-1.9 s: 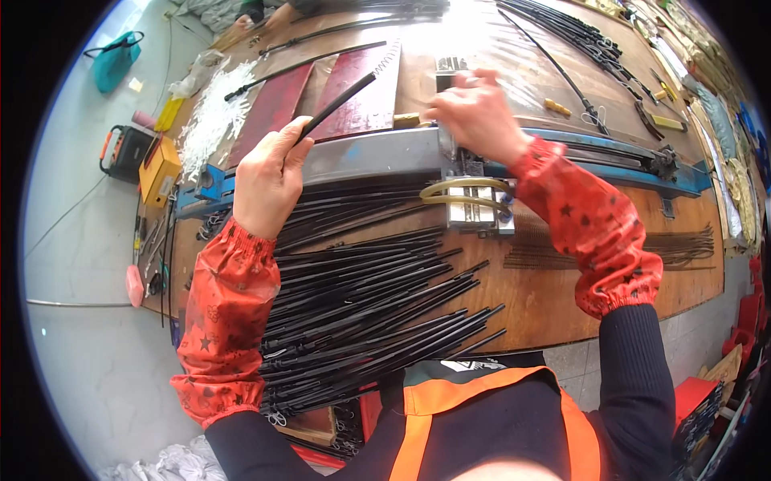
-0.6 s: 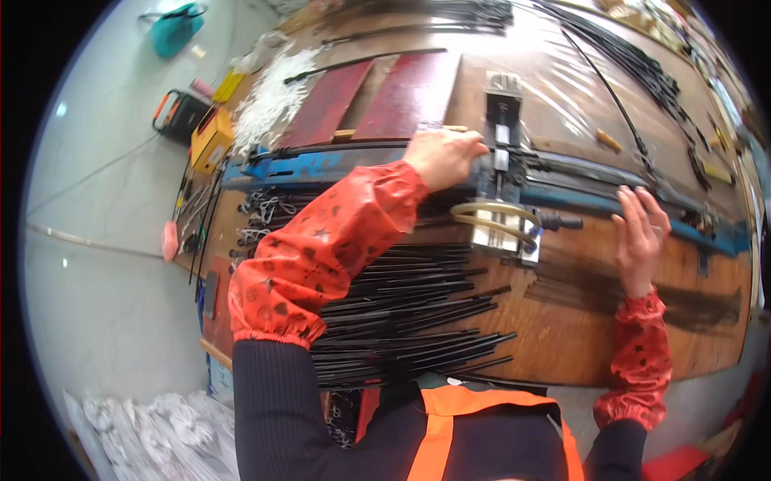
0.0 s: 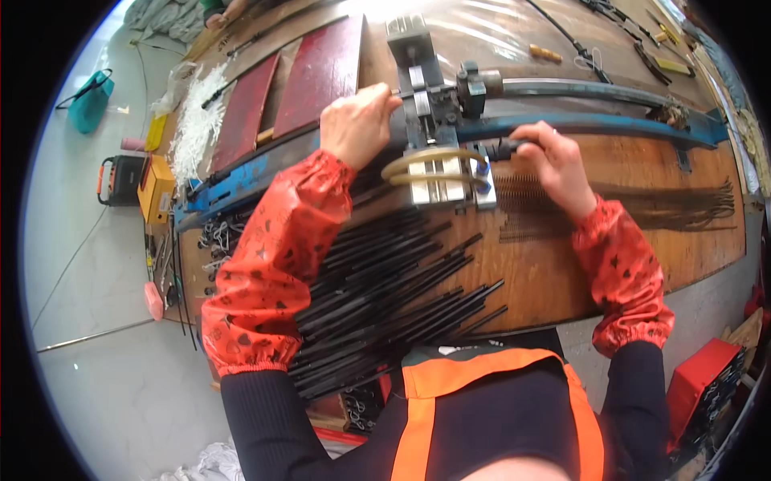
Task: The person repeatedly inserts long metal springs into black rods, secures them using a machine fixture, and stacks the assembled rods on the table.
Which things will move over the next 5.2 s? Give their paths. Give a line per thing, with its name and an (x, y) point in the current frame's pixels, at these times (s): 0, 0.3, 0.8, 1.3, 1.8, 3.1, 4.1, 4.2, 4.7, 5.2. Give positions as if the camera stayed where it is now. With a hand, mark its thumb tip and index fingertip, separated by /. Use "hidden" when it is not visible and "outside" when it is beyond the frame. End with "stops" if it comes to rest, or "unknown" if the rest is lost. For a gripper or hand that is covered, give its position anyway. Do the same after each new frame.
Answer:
black rod: (316, 124) (280, 102) hidden hidden hidden hidden hidden hidden hidden hidden
black rod: hidden hidden hidden (341, 249) (364, 251) (520, 110) (298, 65) (281, 88) (240, 162) (292, 131)
long metal spring: hidden hidden hidden (603, 214) (615, 218) (662, 177) (507, 1) outside (341, 18) (531, 79)
left hand: (396, 100)/(385, 98) (339, 84)/(334, 82) (389, 191)/(384, 189) (384, 222)/(390, 204) (403, 245)/(416, 225) (553, 139)/(570, 128) (321, 60)/(318, 53) (307, 70)/(302, 58) (253, 147)/(250, 136) (368, 112)/(367, 100)
right hand: (519, 150)/(517, 139) (518, 246)/(515, 232) (517, 227)/(510, 223) (494, 222)/(495, 219) (503, 222)/(502, 216) (635, 152)/(648, 132) (564, 118)/(562, 107) (503, 86)/(497, 82) (373, 101)/(377, 99) (611, 84)/(610, 80)

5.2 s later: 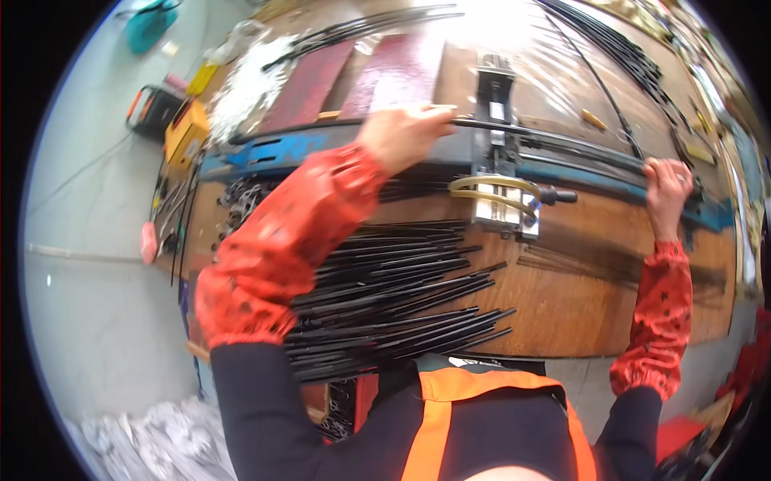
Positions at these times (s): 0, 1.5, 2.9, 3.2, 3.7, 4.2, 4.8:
black rod: (367, 121) (375, 125) (390, 124) (390, 117) (384, 102) hidden hidden
black rod: hidden hidden hidden hidden hidden (358, 229) (416, 251)
long metal spring: hidden hidden hidden hidden hidden (615, 267) (635, 276)
black machine lever: (560, 196) (560, 196) (566, 200) (576, 198) (571, 192) stops
left hand: (445, 130)/(446, 118) (463, 128)/(450, 127) (468, 125)/(450, 126) (492, 123)/(472, 124) (482, 116)/(484, 107) (401, 232)/(403, 220) (479, 264)/(493, 247)
right hand: (649, 167)/(649, 164) (610, 184)/(615, 162) (579, 212)/(579, 198) (592, 195)/(586, 181) (557, 252)/(567, 234) (537, 259)/(538, 254) (533, 268)/(536, 259)

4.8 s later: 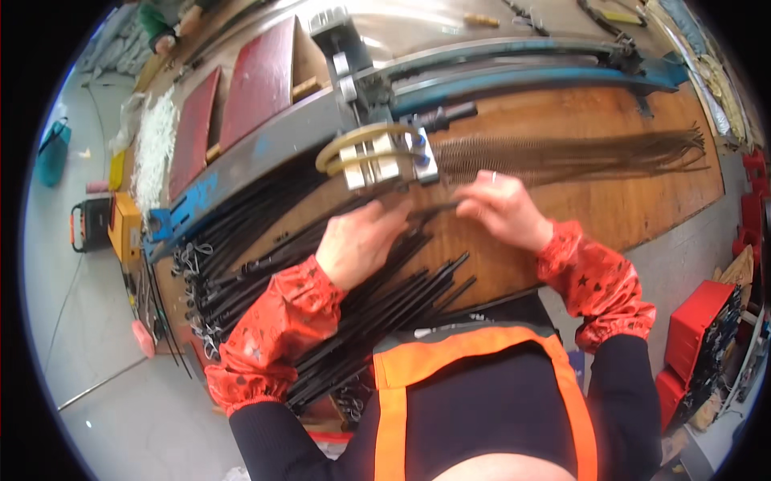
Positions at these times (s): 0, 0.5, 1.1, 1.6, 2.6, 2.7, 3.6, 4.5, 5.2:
black rod: (331, 247) (404, 124) (444, 100) (392, 94) (147, 211) (157, 213) (242, 144) (244, 148) (262, 148)
long metal spring: (584, 174) (613, 162) (653, 150) (641, 157) outside outside (553, 59) (522, 67) hidden
black machine lever: (458, 113) (458, 113) (458, 113) (458, 113) (458, 113) (458, 113) (458, 113) (458, 113) (542, 146)
left hand: (401, 229)/(407, 207) (437, 142)/(481, 112) (509, 118)/(526, 102) (478, 116)/(500, 98) (158, 188)/(156, 177) (166, 195)/(166, 182) (340, 101)/(321, 94) (361, 95)/(347, 97) (374, 86)/(361, 79)
right hand: (462, 210)/(461, 198) (568, 137)/(584, 107) (610, 117)/(621, 98) (570, 135)/(577, 113) (336, 60)/(335, 56) (337, 65)/(336, 61) (628, 70)/(628, 66) (594, 97)/(589, 65) (543, 149)/(549, 136)

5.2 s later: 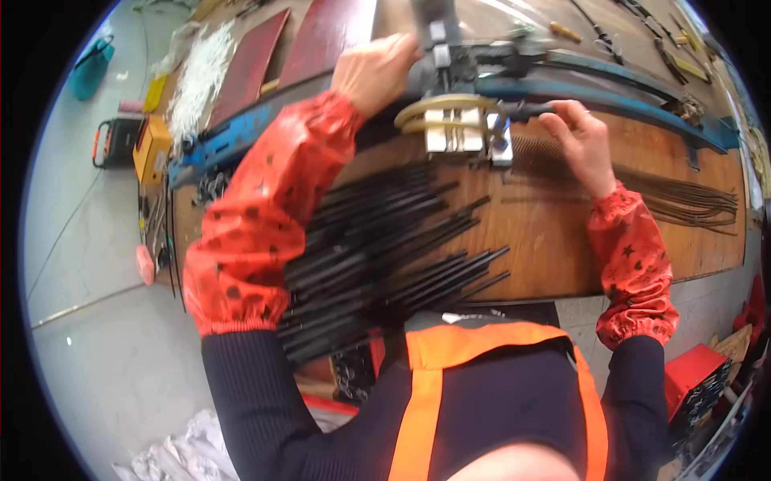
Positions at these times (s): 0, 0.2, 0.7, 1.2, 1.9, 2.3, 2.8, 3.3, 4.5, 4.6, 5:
black rod: (328, 84) (303, 64) hidden hidden hidden hidden hidden hidden hidden hidden hidden
black rod: hidden hidden (319, 196) (338, 206) (473, 117) (517, 77) (455, 59) (400, 90) (218, 122) (222, 122) (230, 116)
long metal spring: hidden hidden (615, 211) (607, 197) (642, 190) (659, 165) (635, 137) (627, 143) outside outside outside
left hand: (420, 56)/(411, 49) (358, 53)/(355, 48) (387, 176)/(376, 165) (435, 198)/(428, 189) (483, 136)/(519, 116) (545, 102)/(566, 91) (469, 81)/(501, 61) (432, 107)/(458, 85) (233, 112)/(225, 94) (236, 112)/(229, 95) (244, 106)/(239, 86)
right hand: (541, 120)/(547, 112) (516, 206)/(513, 195) (520, 178)/(516, 167) (511, 172)/(514, 178) (600, 147)/(624, 124) (639, 132)/(658, 114) (620, 130)/(620, 117) (568, 113)/(584, 102) (395, 32)/(392, 30) (387, 31)/(387, 31) (370, 59)/(374, 58)

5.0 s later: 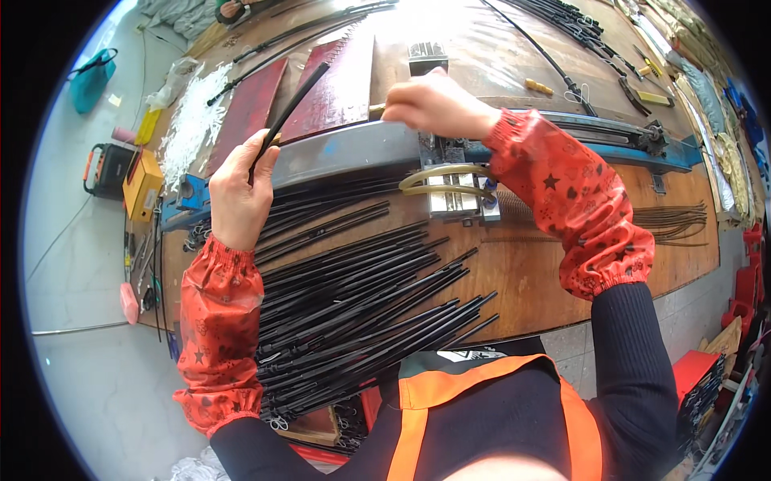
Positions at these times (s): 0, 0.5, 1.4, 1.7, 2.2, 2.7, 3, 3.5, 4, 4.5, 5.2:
black rod: (258, 156) (299, 148) (323, 132) (326, 131) (327, 137) hidden hidden hidden hidden hidden hidden
black rod: hidden hidden hidden hidden hidden hidden (315, 260) (331, 261) (369, 256) (492, 122) (441, 135)
long metal spring: (367, 26) (525, 109) (540, 115) (498, 115) hidden hidden hidden hidden hidden hidden hidden
long metal spring: hidden hidden hidden hidden hidden hidden (588, 244) (587, 245) (586, 237) (632, 187) (609, 200)
left hand: (272, 149)/(268, 128) (346, 142)/(357, 126) (411, 124)/(402, 114) (405, 118)/(400, 110) (409, 111)/(398, 108) (350, 185)/(344, 181) (367, 241)/(355, 235) (398, 255)/(398, 251) (411, 251)/(429, 230) (506, 140)/(526, 126) (468, 162)/(501, 139)
right hand: (390, 116)/(392, 114) (598, 119)/(596, 115) (605, 127)/(604, 113) (550, 166)/(548, 151) (519, 168)/(524, 162) (507, 237)/(498, 226) (495, 229)/(496, 226) (480, 229)/(483, 234) (478, 244)/(472, 222) (607, 164)/(623, 145) (559, 178)/(564, 159)

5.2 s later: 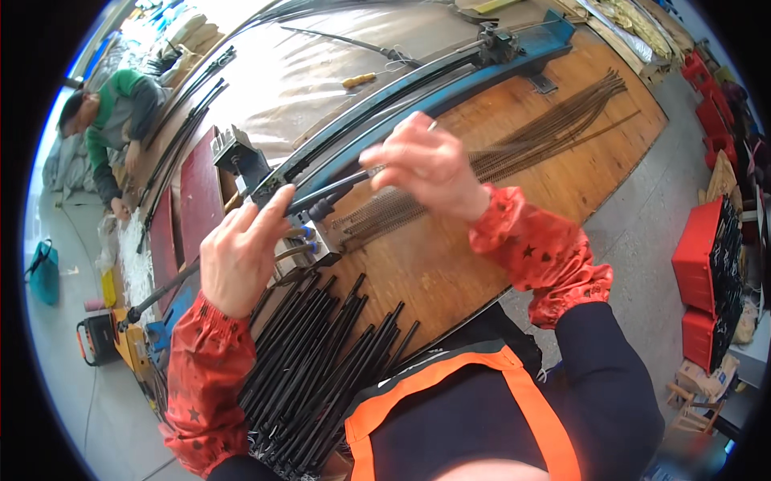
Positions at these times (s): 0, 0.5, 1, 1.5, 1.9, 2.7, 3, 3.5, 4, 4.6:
black rod: (241, 228) (153, 242) (163, 310) (171, 300) (190, 277) (204, 251) (203, 248) (202, 249) hidden hidden
long metal spring: (464, 154) (275, 85) (172, 138) (188, 154) (347, 111) (370, 108) (309, 147) hidden hidden hidden
left hand: (284, 227)/(293, 190) (165, 235)/(157, 229) (166, 306)/(160, 300) (176, 293)/(170, 286) (216, 252)/(211, 241) (253, 197)/(246, 202) (247, 203)/(242, 197) (244, 199)/(237, 205) (241, 281)/(237, 284) (315, 315)/(310, 308)
right hand: (378, 178)/(370, 157) (397, 130)/(391, 123) (231, 180)/(228, 179) (241, 204)/(239, 199) (414, 68)/(410, 66) (443, 69)/(432, 56) (382, 164)/(363, 147) (359, 195)/(351, 175) (378, 224)/(375, 219) (358, 267)/(350, 257)

